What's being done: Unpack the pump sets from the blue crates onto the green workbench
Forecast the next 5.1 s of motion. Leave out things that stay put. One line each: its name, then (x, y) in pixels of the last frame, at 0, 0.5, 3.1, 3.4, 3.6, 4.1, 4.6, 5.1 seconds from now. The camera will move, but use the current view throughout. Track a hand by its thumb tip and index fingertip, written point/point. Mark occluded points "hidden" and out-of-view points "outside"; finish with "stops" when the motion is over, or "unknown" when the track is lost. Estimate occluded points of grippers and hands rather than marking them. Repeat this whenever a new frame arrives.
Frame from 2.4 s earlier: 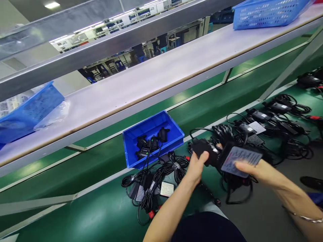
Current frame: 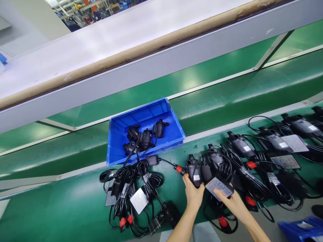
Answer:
blue plastic crate: (145, 132) (145, 132) (108, 141) (90, 145) stops
black pump: (194, 171) hidden (185, 174) stops
black pump: (159, 128) (159, 128) hidden (171, 173) (165, 175) (164, 175) (141, 187) (124, 196)
power adapter with coiled cable: (219, 187) (192, 188) hidden hidden hidden (203, 181) stops
power adapter with coiled cable: hidden hidden hidden hidden hidden (125, 192) (123, 191) (72, 221)
power adapter with coiled cable: hidden hidden hidden hidden (122, 187) (83, 187) (85, 179) (85, 179)
left hand: (200, 184)/(190, 174) (188, 183)/(179, 177) (75, 153)/(76, 155) (74, 164)/(74, 160) (116, 188)/(106, 180) (72, 195)/(71, 191) (122, 194)/(120, 190) (70, 220)/(77, 216)
right hand: (214, 189)/(214, 184) (193, 195)/(186, 183) unknown

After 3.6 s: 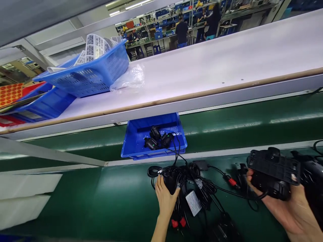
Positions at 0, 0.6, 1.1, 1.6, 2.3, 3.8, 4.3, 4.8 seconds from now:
black pump: (273, 173) (254, 175) (246, 179) (233, 184) (212, 191) (228, 175) (212, 173) (214, 174)
power adapter with coiled cable: hidden (179, 188) (177, 187) (144, 202) (126, 214) (124, 230) outside (186, 205)
power adapter with coiled cable: (170, 183) (134, 174) (135, 168) stops
left hand: (173, 182)/(162, 172) (134, 178)/(132, 175) (176, 190)/(172, 186) (143, 200)/(141, 199) (128, 215)/(127, 205) (123, 239)/(123, 208) outside/(139, 225) (178, 223)/(176, 200)
right hand: (286, 164)/(263, 159) (260, 170)/(248, 163) (259, 177)/(242, 169) unknown

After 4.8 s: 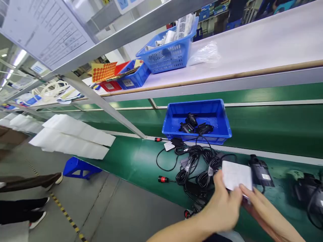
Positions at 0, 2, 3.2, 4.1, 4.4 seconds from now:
black pump: (260, 172) (260, 172) (258, 166) (255, 167) (255, 167)
power adapter with coiled cable: (237, 178) outside (283, 187) (278, 187) (278, 187)
left hand: (235, 183)/(225, 171) (260, 190)/(260, 192) (260, 178)/(248, 166) (169, 169)/(168, 164) (164, 169)/(162, 163)
right hand: (243, 182)/(233, 176) outside (283, 189)/(298, 184) (182, 166)/(186, 169) (179, 128)/(182, 127)

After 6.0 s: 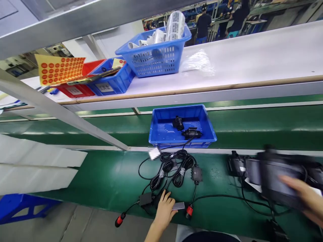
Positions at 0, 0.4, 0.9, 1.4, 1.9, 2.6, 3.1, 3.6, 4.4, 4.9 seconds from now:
power adapter with coiled cable: (177, 206) (163, 211) (160, 234) (167, 236) (181, 201) hidden outside outside outside outside
left hand: (176, 211)/(176, 205) (161, 207)/(158, 202) (161, 218)/(164, 210) (161, 209)/(159, 201) (167, 193)/(173, 197) (191, 188)/(181, 172) (200, 222)/(198, 241) (219, 220)/outside outside/(224, 221) (216, 170)/(211, 164)

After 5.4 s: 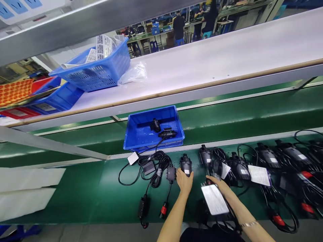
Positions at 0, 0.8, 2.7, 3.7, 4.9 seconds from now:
blue plastic crate: (153, 128) (153, 128) (130, 136) (125, 135) (125, 135)
black pump: (155, 125) (155, 125) (161, 150) (123, 136) (173, 171)
power adapter with coiled cable: (215, 199) (200, 177) hidden hidden (197, 182)
power adapter with coiled cable: (133, 159) (133, 159) (133, 159) hidden (92, 189)
left hand: (190, 172)/(183, 169) (207, 186)/(197, 183) (113, 151)/(113, 148) unknown
right hand: (205, 176)/(208, 182) (201, 174)/(202, 171) (151, 144)/(146, 142) (114, 135)/(108, 137) (166, 173)/(168, 175)

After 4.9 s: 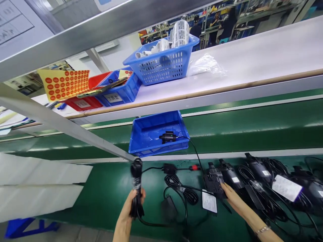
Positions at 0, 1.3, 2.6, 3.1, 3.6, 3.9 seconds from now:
black pump: (215, 180) (204, 168) (205, 172) stops
power adapter with coiled cable: (136, 192) outside hidden outside (175, 175) (166, 166)
left hand: (136, 189)/(141, 193) outside (179, 182)/(177, 187) (177, 182)/(179, 186) (181, 215)/(187, 224) (193, 241)/(198, 239)
right hand: (218, 183)/(215, 185) (206, 173)/(204, 162) unknown

